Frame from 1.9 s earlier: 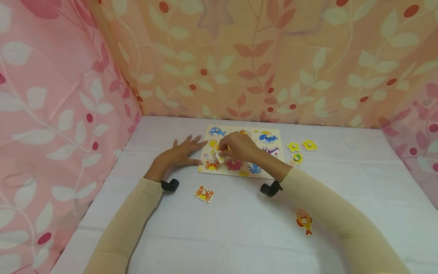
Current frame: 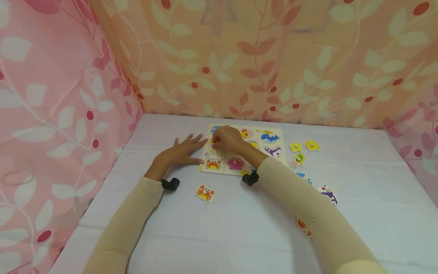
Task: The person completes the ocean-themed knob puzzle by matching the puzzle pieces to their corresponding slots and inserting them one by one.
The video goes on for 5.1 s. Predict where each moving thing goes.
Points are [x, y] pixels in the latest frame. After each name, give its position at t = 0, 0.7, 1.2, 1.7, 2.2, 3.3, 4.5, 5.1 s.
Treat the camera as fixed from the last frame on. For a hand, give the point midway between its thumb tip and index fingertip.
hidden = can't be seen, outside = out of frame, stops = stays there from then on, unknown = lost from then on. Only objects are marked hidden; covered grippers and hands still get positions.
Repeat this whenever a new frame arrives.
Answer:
orange crab puzzle piece: [205, 193] [205, 193] [205, 193] [205, 193] [205, 193] [204, 194] [210, 172] [211, 165]
right hand: [211, 145] [211, 145] [211, 145] [213, 154] [207, 179] [203, 196] [208, 176] [212, 164]

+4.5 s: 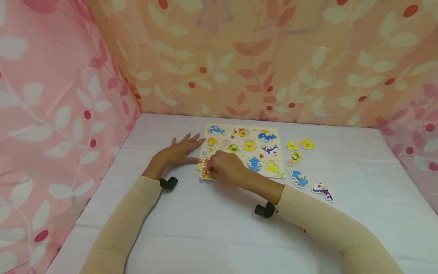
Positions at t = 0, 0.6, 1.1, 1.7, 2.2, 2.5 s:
right hand: [206, 175] [209, 163] stops

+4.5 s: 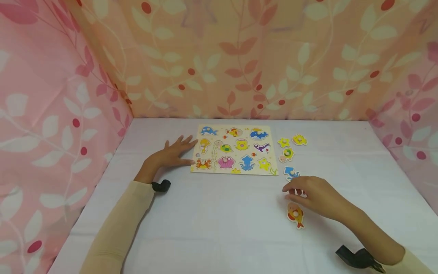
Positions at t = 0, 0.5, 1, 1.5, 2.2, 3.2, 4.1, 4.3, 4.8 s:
orange fish puzzle piece: [296, 215] [296, 215] [295, 215] [294, 215] [290, 207] [262, 167] [241, 143] [237, 138] [234, 134]
right hand: [285, 198] [296, 215] [295, 217] [294, 217] [291, 208] [264, 169] [242, 142] [237, 139] [234, 134]

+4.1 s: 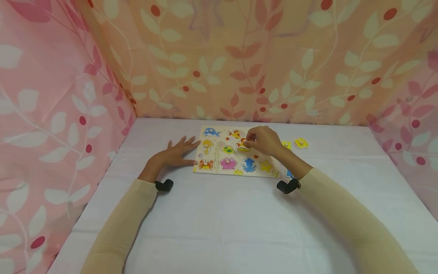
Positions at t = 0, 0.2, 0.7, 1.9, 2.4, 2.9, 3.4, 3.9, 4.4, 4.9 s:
orange fish puzzle piece: [244, 145] [240, 140] [237, 135] stops
right hand: [245, 144] [240, 140] [237, 135] [235, 133] [236, 134] [243, 133] [257, 139] [276, 153] [291, 168] [295, 175]

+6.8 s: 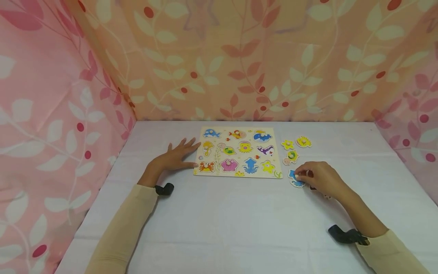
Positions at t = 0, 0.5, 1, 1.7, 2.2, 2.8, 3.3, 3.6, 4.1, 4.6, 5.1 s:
blue squid puzzle piece: [296, 178] [298, 178] [297, 177] [293, 175] [280, 172] [269, 167] [259, 166] [255, 165] [251, 165] stops
right hand: [296, 179] [297, 179] [298, 177] [293, 177] [281, 174] [268, 169] [258, 167] [254, 166] [249, 166] stops

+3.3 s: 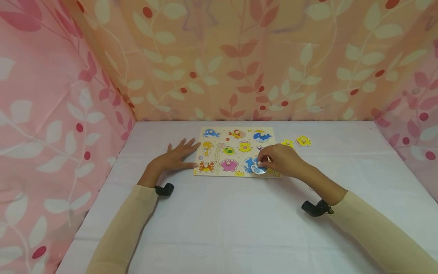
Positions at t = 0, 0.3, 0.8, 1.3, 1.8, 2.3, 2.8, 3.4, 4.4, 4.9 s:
right hand: [258, 166] [254, 165] [249, 166] [248, 166] [248, 166] [249, 166] [270, 165] [302, 175] [322, 187] [322, 186]

